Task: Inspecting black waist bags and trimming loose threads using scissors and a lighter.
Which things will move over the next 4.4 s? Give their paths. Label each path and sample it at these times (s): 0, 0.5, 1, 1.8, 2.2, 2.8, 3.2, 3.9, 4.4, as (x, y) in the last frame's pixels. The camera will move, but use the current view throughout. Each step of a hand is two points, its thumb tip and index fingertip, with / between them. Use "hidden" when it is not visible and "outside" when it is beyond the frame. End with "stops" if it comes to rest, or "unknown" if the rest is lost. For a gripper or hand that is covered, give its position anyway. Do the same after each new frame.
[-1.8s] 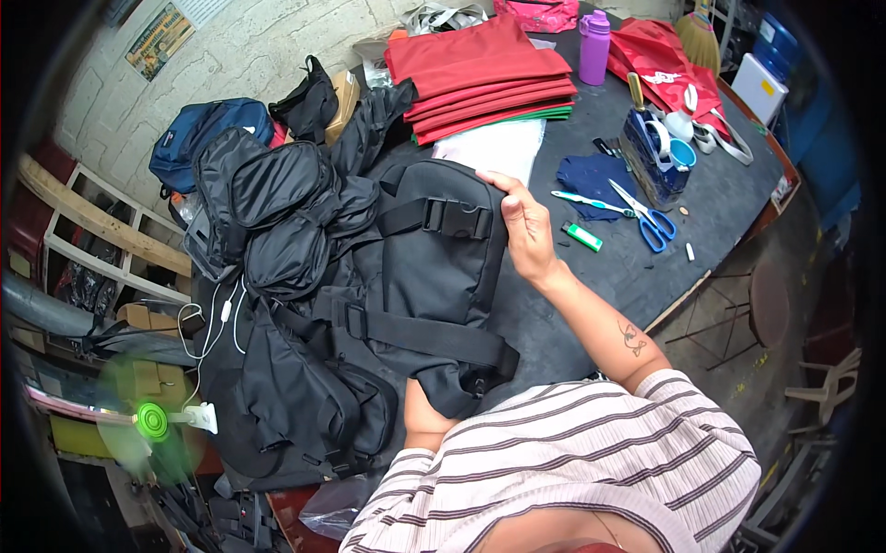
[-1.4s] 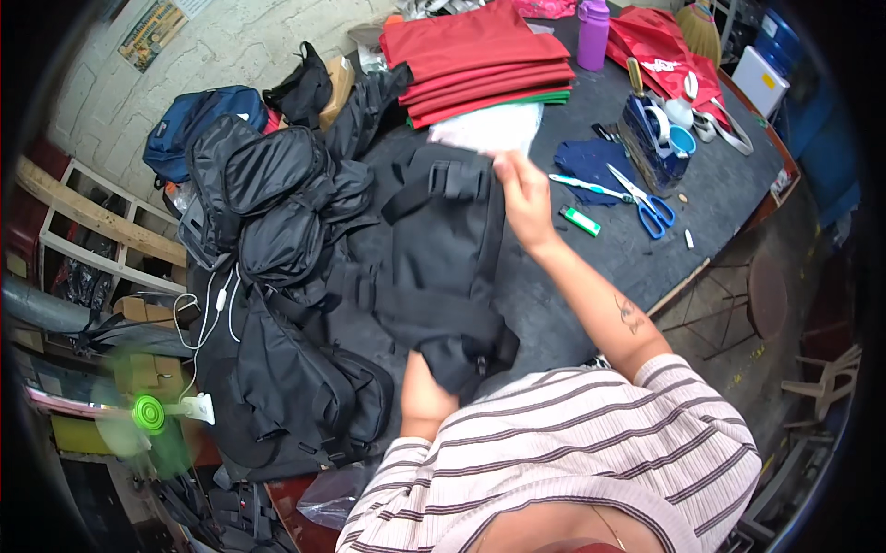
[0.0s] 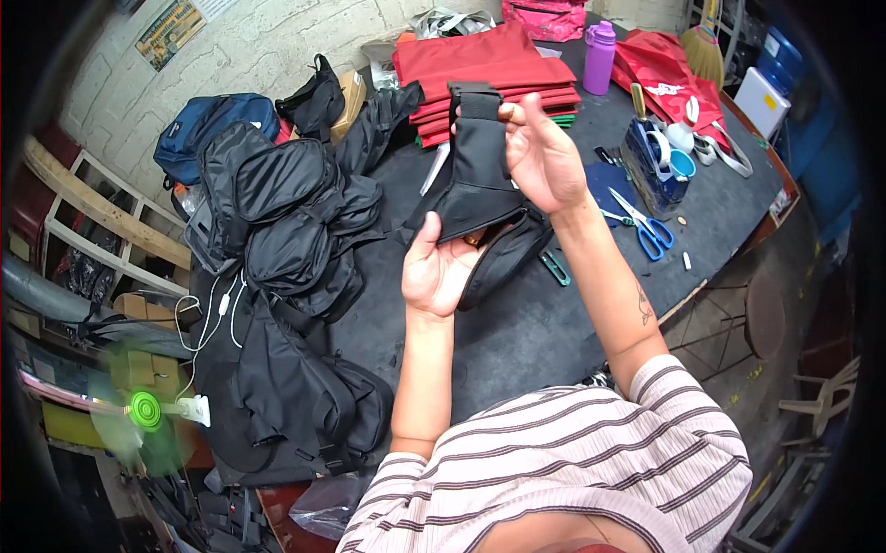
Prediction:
black waist bag with logo and buckle straps: (479, 200) (427, 206) (417, 244) (495, 214) (522, 266) (493, 268) (481, 254) (493, 290) (510, 249)
left hand: (425, 214)/(467, 192) (347, 233)/(392, 192) (500, 247)/(488, 230) (460, 137)/(458, 105) (414, 130)/(440, 113) (473, 194)/(415, 152) (415, 198)/(379, 172) (500, 188)/(487, 191) (395, 189)/(446, 200)
right hand: (538, 100)/(509, 107) (537, 161)/(530, 163) (493, 132)/(499, 145) (591, 112)/(600, 83) (516, 225)/(542, 198) (503, 161)/(505, 175) (535, 213)/(512, 212) (503, 205)/(496, 190) (564, 218)/(530, 147)

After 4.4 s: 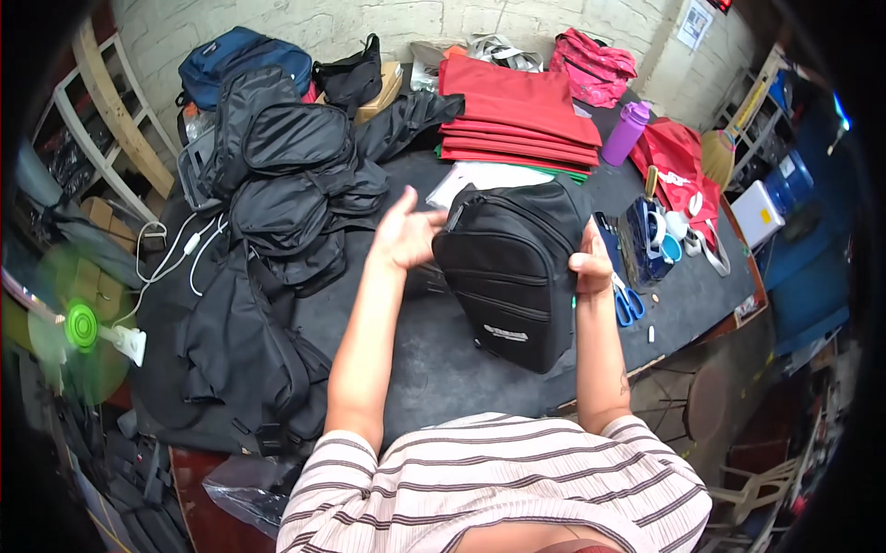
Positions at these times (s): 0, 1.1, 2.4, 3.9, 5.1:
black waist bag with logo and buckle straps: (509, 276) (477, 220) (486, 229) (502, 236) (493, 237)
left hand: (416, 186)/(460, 213) (451, 169)/(428, 151) (395, 170)/(427, 172) (397, 176)/(426, 173) (433, 165)/(430, 152)
right hand: (573, 263)/(558, 192) (516, 250)/(525, 253) (584, 185)/(562, 173) (595, 188)/(589, 188) (585, 181)/(576, 174)

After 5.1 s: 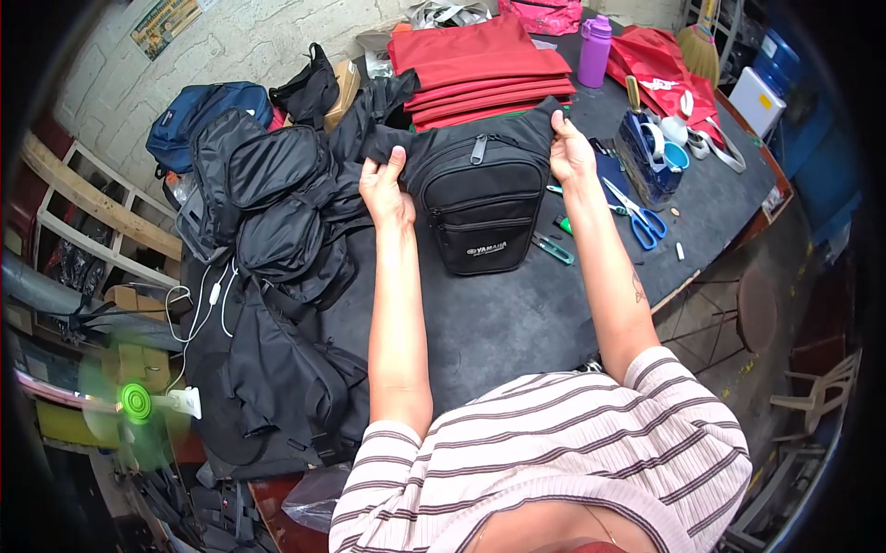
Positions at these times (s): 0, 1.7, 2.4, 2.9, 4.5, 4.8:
black waist bag with logo and buckle straps: (480, 198) (482, 192) (483, 229) (484, 263) (481, 284) (455, 248)
left hand: (395, 149)/(389, 138) (364, 141)/(378, 158) (468, 86)/(475, 103) (374, 212)/(386, 194) (497, 212)/(488, 213) (505, 288)/(499, 279)
right hand: (556, 111)/(545, 107) (569, 100)/(549, 90) (504, 114)/(543, 77) (606, 133)/(615, 136) (536, 289)/(527, 256) (542, 266)/(531, 239)

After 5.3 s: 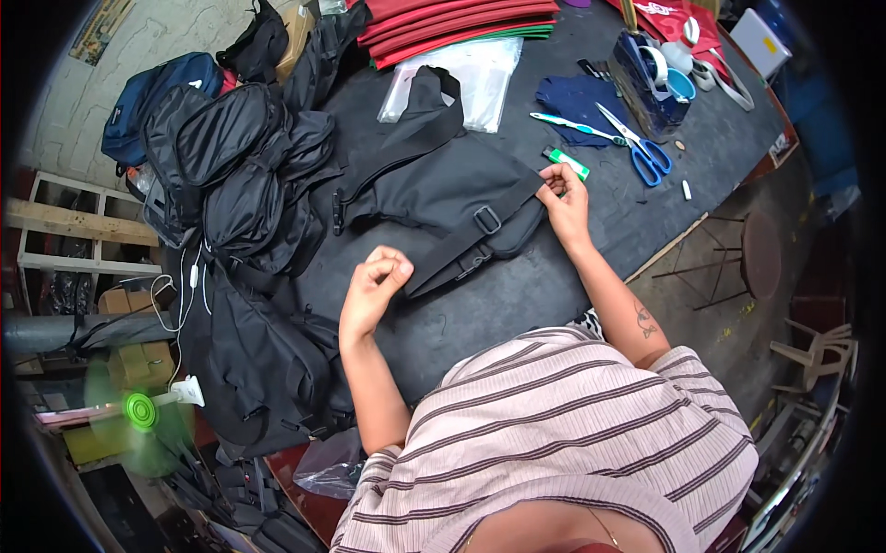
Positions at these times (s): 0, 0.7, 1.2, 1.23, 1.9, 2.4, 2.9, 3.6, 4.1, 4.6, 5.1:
black waist bag with logo and buckle straps: (454, 196) (437, 197) (223, 282) (199, 304) (247, 340) stops
inside-out black waist bag: (324, 55) (324, 55) (324, 55) (324, 55) (324, 55) (332, 40) (343, 34) (439, 148) stops
green thread snips: (538, 182) (538, 182) (538, 182) (538, 182) (538, 182) (538, 182) (538, 182) (564, 156) (577, 173) stops
folded red fabric piece: (457, 6) (457, 6) (457, 6) (457, 6) (457, 6) (457, 6) (457, 6) (457, 6) (457, 6) outside outside
left hand: (410, 271)/(405, 281) (403, 214)/(374, 212) (245, 343)/(206, 334) (223, 366)/(183, 360) (184, 410)/(159, 388) (328, 53)/(307, 45) (273, 57)/(286, 58) (344, 160)/(340, 143) (463, 226)/(457, 238) (450, 225)/(448, 233) (448, 222)/(448, 231)
right hand: (537, 189)/(542, 177) (520, 211)/(526, 199) (467, 265)/(466, 238) (462, 262)/(461, 238) (480, 231)/(483, 228) (496, 209)/(501, 210) (491, 208)/(498, 209) (555, 179)/(549, 158) (503, 21)/outside (415, 6)/(458, 1) (423, 20)/(435, 18)

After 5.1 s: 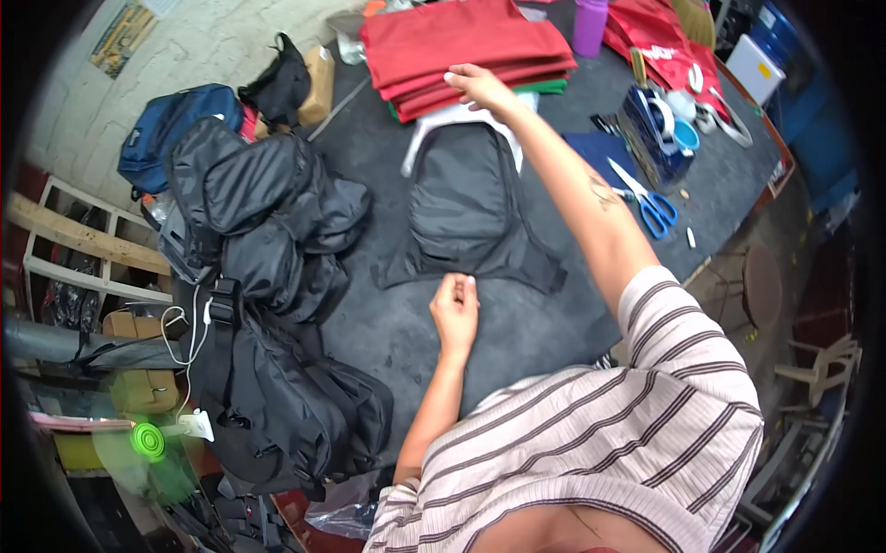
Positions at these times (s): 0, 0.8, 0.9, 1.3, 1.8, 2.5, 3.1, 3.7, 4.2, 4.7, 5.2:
inside-out black waist bag: (464, 207) (476, 195) (480, 192) (458, 184) (441, 190) (434, 203) (432, 204) (436, 213) (436, 216) (431, 200) (427, 201)
blue-handled scissors: (648, 202) (650, 202) (652, 206) (662, 249) (590, 282) (563, 281) (561, 285) (559, 285) (559, 212) (583, 310) (555, 297)
left hand: (475, 277)/(475, 285) (515, 223)/(532, 243) (525, 216)/(544, 236) (513, 190)/(527, 192) (503, 221)/(503, 220) (505, 245)/(498, 229) (500, 247)/(496, 239) (502, 255)/(495, 231) (498, 254)/(496, 238) (462, 220)/(471, 229) (447, 225)/(457, 231)
right hand: (458, 74)/(468, 70) (664, 224)/(668, 211) (663, 225)/(670, 215) (647, 271)/(641, 250) (584, 288)/(575, 298) (552, 293)/(557, 302) (544, 299)/(555, 307) (543, 299)/(554, 307) (528, 240)/(540, 220) (590, 339)/(596, 328) (558, 320)/(575, 316)

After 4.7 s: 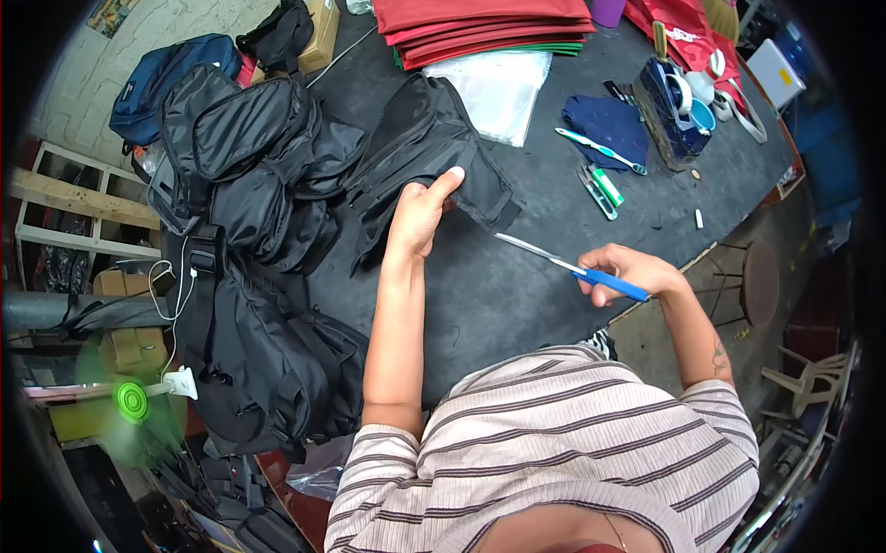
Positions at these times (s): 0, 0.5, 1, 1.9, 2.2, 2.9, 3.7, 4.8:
inside-out black waist bag: (426, 149) (422, 150) (416, 151) (412, 153) (413, 153) (434, 159) (411, 138) (458, 127)
blue-handled scissors: (584, 272) (556, 254) (544, 251) (545, 248) (565, 233) (554, 146) (583, 237) (590, 264)
left hand: (459, 170)/(468, 180) (442, 173)/(453, 181) (437, 175)/(448, 184) (435, 177)/(446, 187) (435, 177)/(448, 185) (499, 211)/(496, 192) (471, 150)/(474, 170) (492, 154)/(495, 170)
right hand: (589, 305)/(595, 294) (556, 281)/(573, 279) (546, 273)/(562, 275) (541, 274)/(565, 271) (564, 250)/(577, 253) (518, 177)/(529, 159) (607, 258)/(590, 271) (610, 283)/(595, 297)

